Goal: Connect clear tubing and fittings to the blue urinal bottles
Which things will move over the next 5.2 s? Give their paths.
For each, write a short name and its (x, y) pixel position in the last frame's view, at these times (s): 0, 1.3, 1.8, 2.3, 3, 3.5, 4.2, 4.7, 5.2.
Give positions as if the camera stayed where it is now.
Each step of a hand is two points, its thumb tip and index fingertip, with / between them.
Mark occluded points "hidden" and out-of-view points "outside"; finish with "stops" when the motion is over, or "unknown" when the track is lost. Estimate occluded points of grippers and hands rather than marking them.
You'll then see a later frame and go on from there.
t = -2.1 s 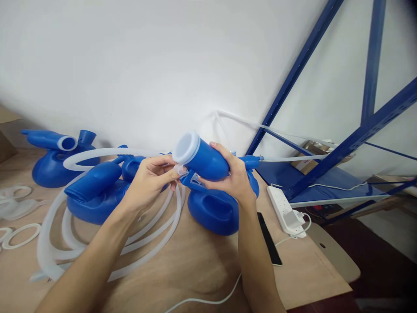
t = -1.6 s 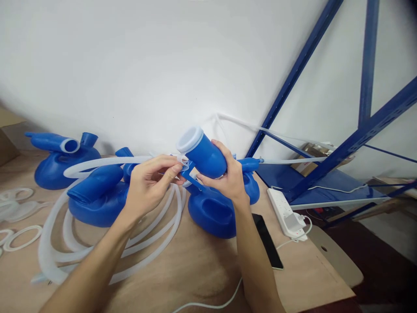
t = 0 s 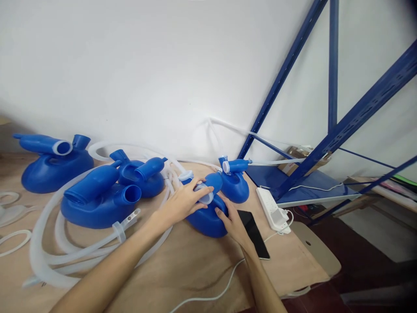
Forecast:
blue urinal funnel with handle: (211, 185) (190, 149) stops
blue urinal bottle: (208, 218) (183, 166) (189, 168) stops
clear cap with strap: (205, 195) (188, 153) stops
blue urinal funnel with handle: (93, 183) (93, 183) (93, 183) (93, 183) (99, 181) (99, 179) (54, 177) (183, 179) (198, 174)
blue urinal bottle: (96, 208) (96, 208) (96, 208) (96, 208) (106, 209) (110, 205) (99, 203) (182, 223) (197, 215)
white plastic ring: hidden outside outside outside (76, 192) (77, 196) (15, 204) (154, 185) (177, 176)
right hand: (216, 206)/(214, 193) (192, 170)/(193, 166) (179, 205)/(180, 202) (184, 203)/(186, 203) (184, 204)/(182, 200) (183, 205)/(181, 201) (184, 204)/(181, 199) (205, 195)/(200, 154) (199, 184)/(204, 162)

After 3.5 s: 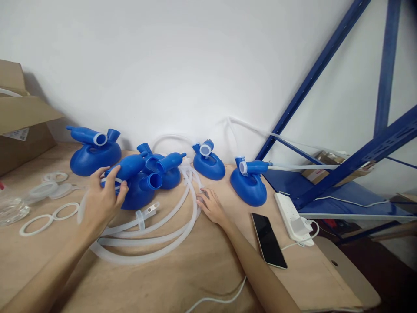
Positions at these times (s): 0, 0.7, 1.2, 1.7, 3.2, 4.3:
blue urinal funnel with handle: (128, 168) (97, 162) (202, 174) (215, 171) (229, 175) (223, 177)
blue urinal bottle: (136, 191) (128, 188) (199, 215) (212, 212) (222, 198) (220, 200)
white plastic ring: (111, 180) (70, 181) (176, 176) (196, 171) (213, 173) (209, 169)
white plastic ring: (66, 211) (66, 211) (66, 211) (66, 211) (77, 197) (202, 192)
left hand: (126, 181)/(119, 167) (98, 171)/(76, 162) (189, 175)/(185, 163) (212, 171)/(203, 160) (87, 203)/(97, 194) (205, 194)/(207, 181)
right hand: (198, 201)/(195, 197) (198, 200)/(196, 195) (224, 191)/(220, 151) (217, 180)/(222, 160) (230, 183)/(237, 158) (221, 185)/(223, 167)

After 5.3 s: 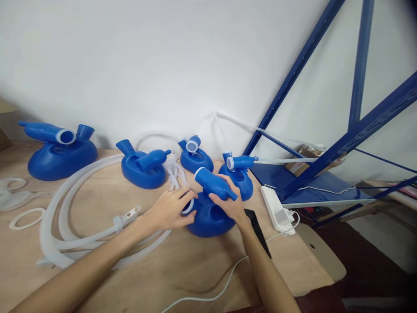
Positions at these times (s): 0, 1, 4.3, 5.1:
blue urinal funnel with handle: (214, 183) (214, 182) (212, 163) (217, 163)
white plastic ring: (198, 174) (200, 172) (192, 158) (197, 157)
white plastic ring: (188, 205) hidden (180, 200) (180, 200)
left hand: (192, 209)/(196, 200) (209, 204)/(211, 181) unknown
right hand: (209, 193)/(214, 176) (205, 186)/(214, 177) (218, 163)/(216, 163) (226, 163)/(220, 160)

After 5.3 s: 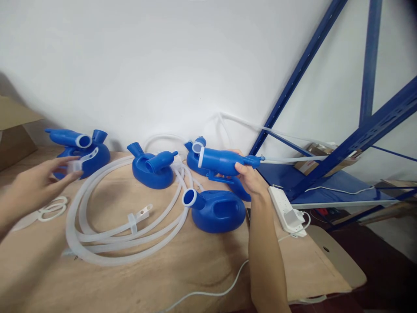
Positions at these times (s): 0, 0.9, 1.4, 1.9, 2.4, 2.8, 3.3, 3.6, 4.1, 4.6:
blue urinal funnel with handle: (221, 162) (198, 175) (187, 171) (191, 175) (191, 171) (190, 176) (187, 180) (186, 181) (185, 184) (188, 188)
white plastic ring: (201, 156) (179, 180) (175, 177) (171, 173) hidden hidden hidden hidden hidden hidden
clear cap with strap: (78, 164) (174, 178) (166, 158) (168, 171) (174, 173) (171, 174) (167, 176) (165, 176) (166, 178) (168, 179)
left hand: (82, 166)/(78, 162) (183, 190)/(187, 151) (174, 149)/(181, 150) (177, 169)/(184, 158) (182, 176)/(193, 154) (183, 173)/(187, 164) (180, 171)/(191, 165) (183, 171)/(186, 170) (180, 169)/(186, 167) (180, 176)/(185, 177)
right hand: (233, 162)/(223, 161) (209, 159)/(193, 164) (192, 210)/(190, 160) (194, 173)/(191, 164) (197, 171)/(206, 141) (194, 169)/(193, 150) (193, 172)/(188, 169) (192, 173)/(189, 168) (191, 175)/(187, 172) (191, 180)/(187, 179)

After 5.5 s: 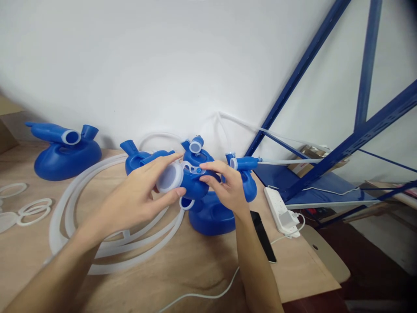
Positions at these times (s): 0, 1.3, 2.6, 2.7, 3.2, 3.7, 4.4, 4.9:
blue urinal funnel with handle: (192, 181) (218, 206) stops
blue urinal bottle: (213, 215) (214, 216) (209, 221) (210, 222) (210, 223) stops
clear cap with strap: (170, 178) (222, 227) stops
clear tubing with cap fitting: (117, 250) (119, 250) (123, 223) (123, 219) (119, 225) stops
left hand: (185, 189)/(187, 157) (141, 219)/(148, 204) (190, 209)/(192, 185) (189, 209)/(192, 187) (196, 207)/(207, 197) (192, 207)/(200, 203) (195, 206)/(194, 207) (193, 207)/(194, 206)
right hand: (199, 177)/(194, 169) (230, 205)/(227, 196) (227, 210)/(223, 202) stops

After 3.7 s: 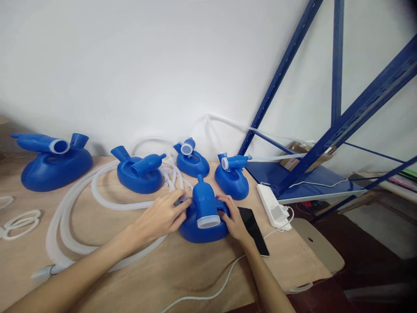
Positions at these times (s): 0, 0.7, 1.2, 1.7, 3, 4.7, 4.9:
clear tubing with cap fitting: (108, 230) (110, 231) (109, 232) (113, 243) hidden (107, 207) (111, 208)
left hand: (183, 207)/(191, 202) (187, 206)/(186, 207) (185, 207)/(186, 206) (121, 193)/(127, 193) unknown

